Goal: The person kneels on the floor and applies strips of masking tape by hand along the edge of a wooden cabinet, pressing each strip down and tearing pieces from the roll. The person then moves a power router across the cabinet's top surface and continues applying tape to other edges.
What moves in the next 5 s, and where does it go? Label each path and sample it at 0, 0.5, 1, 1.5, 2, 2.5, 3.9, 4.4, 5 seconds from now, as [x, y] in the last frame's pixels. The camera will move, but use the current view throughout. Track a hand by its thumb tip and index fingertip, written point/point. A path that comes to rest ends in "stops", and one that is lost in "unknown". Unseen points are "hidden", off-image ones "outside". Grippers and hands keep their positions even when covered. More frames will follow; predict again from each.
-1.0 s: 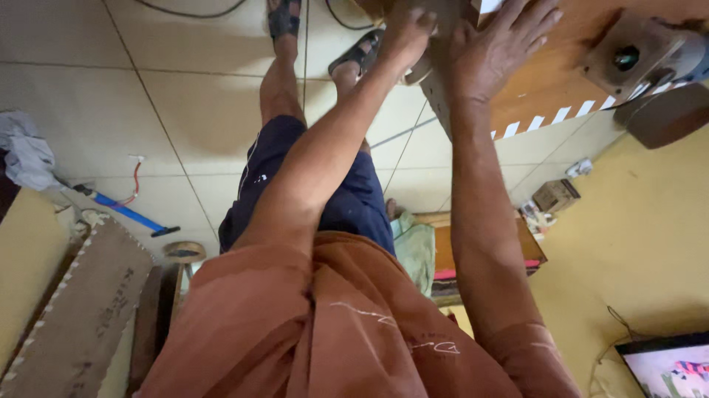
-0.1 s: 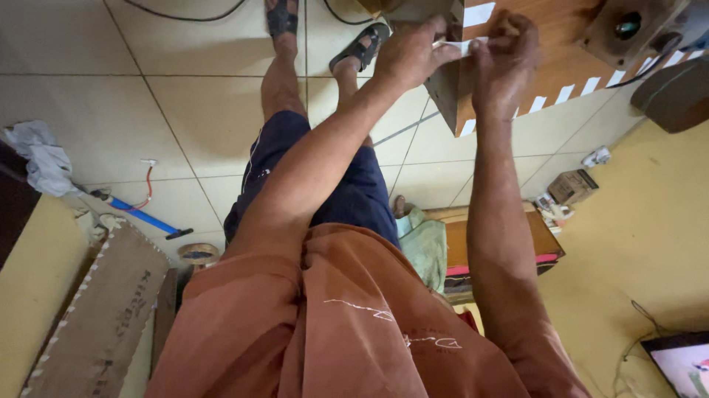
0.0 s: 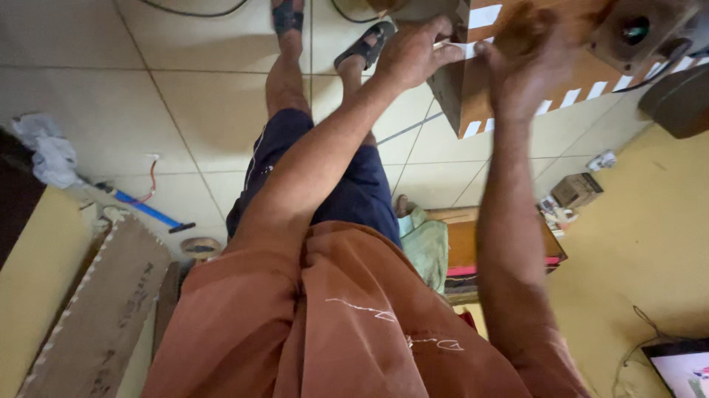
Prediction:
roll of masking tape: [436, 49] [432, 57] [427, 66] [435, 87] [435, 69] hidden [429, 99] [428, 85] [422, 80]
left hand: [466, 49]/[448, 31] [467, 53]/[455, 44] [472, 18]/[466, 23] [443, 107]/[470, 79] [460, 73]/[447, 54] [453, 74]/[443, 71] [436, 114]/[442, 69] [452, 90]/[443, 82] [446, 79]/[436, 80]
right hand: [485, 49]/[539, 15] [485, 59]/[581, 2] [467, 33]/outside [450, 99]/[499, 70] [473, 70]/[523, 45] [463, 70]/[530, 42] [447, 106]/[469, 87] [455, 85]/[507, 66] [441, 87]/[497, 60]

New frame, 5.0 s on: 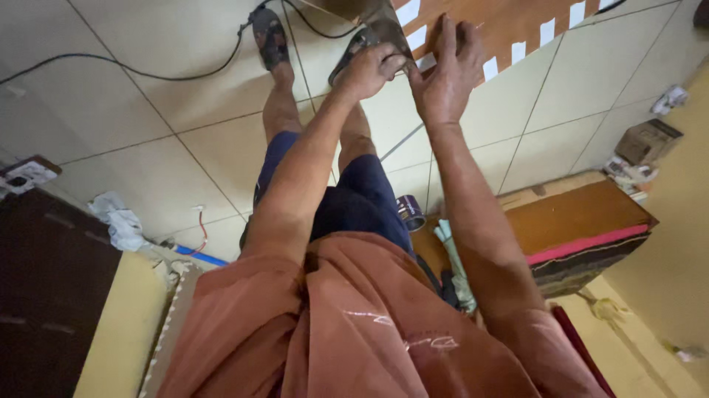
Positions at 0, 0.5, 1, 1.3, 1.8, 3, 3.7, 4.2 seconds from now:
roll of masking tape: [389, 63] [372, 78] [393, 108] [391, 78] [392, 78] [385, 99] [400, 90] [394, 93]
left hand: [411, 54]/[404, 59] [384, 77]/[383, 64] [400, 117]/[394, 82] [416, 77]/[397, 66] [410, 77]/[403, 75] [399, 100]/[396, 75] [419, 92]/[404, 76] [414, 90]/[408, 87]
right hand: [407, 63]/[449, 16] [403, 67]/[449, 29] [410, 110]/[423, 93] [428, 72]/[444, 55] [423, 73]/[465, 36] [412, 93]/[455, 59] [439, 86]/[455, 69] [435, 83]/[502, 30]

